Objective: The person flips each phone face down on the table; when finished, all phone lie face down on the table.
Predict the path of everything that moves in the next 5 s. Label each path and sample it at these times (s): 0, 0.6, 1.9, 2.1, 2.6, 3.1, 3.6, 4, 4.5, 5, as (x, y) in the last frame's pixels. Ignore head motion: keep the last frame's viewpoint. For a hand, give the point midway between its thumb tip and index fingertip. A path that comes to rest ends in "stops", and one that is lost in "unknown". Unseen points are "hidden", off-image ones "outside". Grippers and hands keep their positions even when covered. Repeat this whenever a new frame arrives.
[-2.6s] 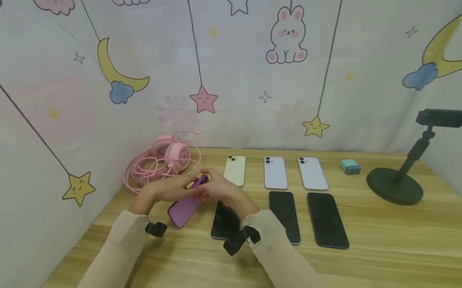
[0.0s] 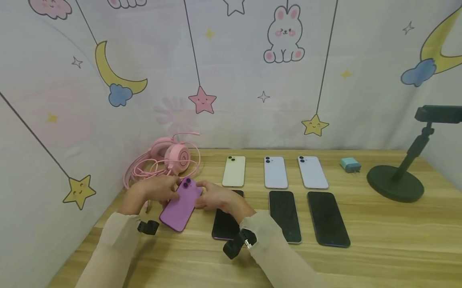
left hand: (179, 191) (181, 187) (186, 196) (186, 196) (186, 196) (191, 195) (201, 197) (209, 196) (214, 196) (220, 197)
right hand: (192, 193) (191, 193) (193, 190) (193, 190) (192, 191) (201, 192) (213, 191) (225, 190) (233, 189) (237, 189)

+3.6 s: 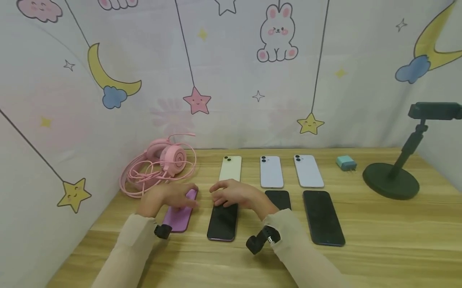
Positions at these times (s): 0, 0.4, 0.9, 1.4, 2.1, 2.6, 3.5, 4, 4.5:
pink-purple smartphone: (224, 215) (224, 215) (224, 215) (224, 215) (224, 215) (224, 214) (229, 212) (231, 209) (231, 207)
left hand: (196, 198) (205, 197) (209, 197) (215, 198) (223, 200) (224, 201) (229, 196) (233, 191) (234, 188)
right hand: (208, 192) (220, 190) (228, 190) (232, 189) (233, 188) (234, 188) (236, 184) (234, 181) (232, 178)

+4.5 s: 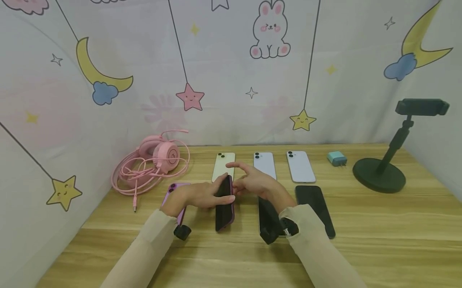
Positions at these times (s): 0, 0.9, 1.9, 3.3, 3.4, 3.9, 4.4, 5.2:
pink-purple smartphone: (225, 203) (224, 202) (222, 201) (214, 205) (214, 205) (213, 204) (216, 206) (216, 209)
left hand: (228, 185) (228, 183) (223, 181) (213, 188) (213, 188) (212, 186) (210, 192) (212, 197)
right hand: (226, 175) (224, 173) (222, 174) (221, 184) (221, 184) (222, 183) (224, 182) (225, 185)

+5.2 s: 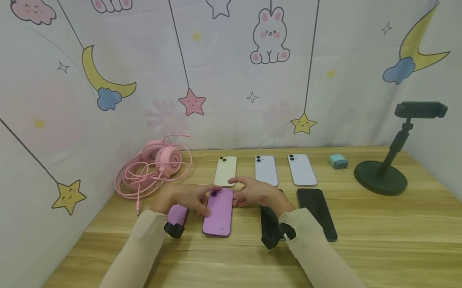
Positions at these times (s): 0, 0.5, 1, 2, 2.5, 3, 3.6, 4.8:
left hand: (214, 200) (215, 198) (216, 199) (224, 200) (239, 201) (248, 201) (258, 198) (267, 200)
right hand: (227, 188) (227, 188) (227, 189) (236, 190) (250, 189) (265, 186) (271, 187) (273, 186)

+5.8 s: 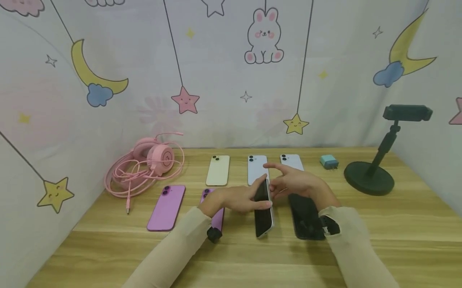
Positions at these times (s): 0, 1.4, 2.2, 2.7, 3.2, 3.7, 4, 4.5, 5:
white smartphone: (263, 207) (258, 210) (256, 211) (257, 213) stops
left hand: (264, 187) (259, 195) (250, 205) (250, 208) (252, 208) (255, 208) (263, 207) (272, 208) (282, 207)
right hand: (263, 174) (255, 182) (258, 190) (262, 191) (262, 192) (262, 192) (265, 191) (275, 188) (294, 182)

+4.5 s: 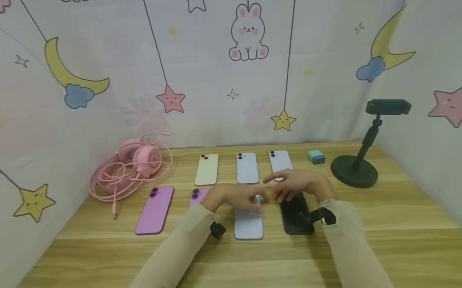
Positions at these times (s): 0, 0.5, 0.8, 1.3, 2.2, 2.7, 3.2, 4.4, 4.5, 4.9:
left hand: (261, 205) (271, 204) (275, 203) (282, 201) (284, 197) (287, 191) (288, 185) stops
right hand: (264, 185) (282, 178) (289, 178) (293, 180) (289, 176) (286, 171) (283, 170) (282, 182) (284, 183) (287, 185)

